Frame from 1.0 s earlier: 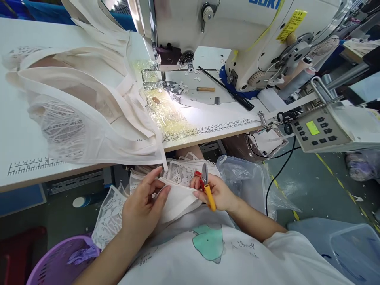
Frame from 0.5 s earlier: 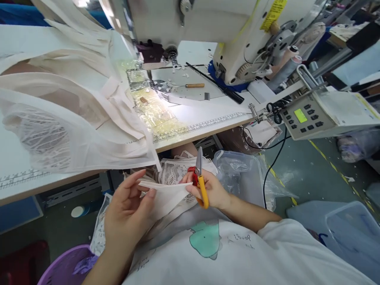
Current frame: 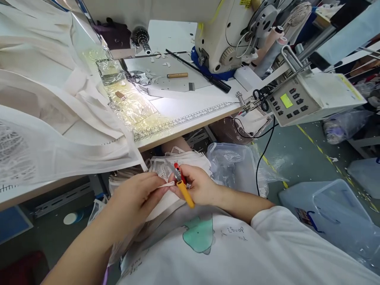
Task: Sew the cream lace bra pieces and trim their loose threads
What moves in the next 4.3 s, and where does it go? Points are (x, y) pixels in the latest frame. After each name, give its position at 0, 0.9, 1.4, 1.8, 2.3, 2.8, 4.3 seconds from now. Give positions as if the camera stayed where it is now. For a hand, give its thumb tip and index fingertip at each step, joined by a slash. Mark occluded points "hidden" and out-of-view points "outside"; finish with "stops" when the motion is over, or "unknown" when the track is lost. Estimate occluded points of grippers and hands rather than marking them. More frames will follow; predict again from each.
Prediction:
scissors with yellow and red handles: (181, 183) (186, 171) (194, 183) (193, 182) (191, 166) (182, 176) (274, 136)
cream lace bra: (161, 198) (161, 193) (163, 195) (161, 195) (158, 197) (153, 205) (145, 207)
left hand: (165, 185)/(164, 195) (164, 178)/(166, 180) (159, 176)/(162, 184) (156, 175)/(157, 188) (158, 175)/(157, 181) (155, 176)/(153, 179) (122, 258)/(118, 229)
right hand: (165, 196)/(177, 185) (176, 200)/(188, 177) (187, 214)/(202, 188) (182, 205)/(200, 188) (176, 186)/(181, 176) (158, 196)/(171, 182) (244, 144)/(250, 143)

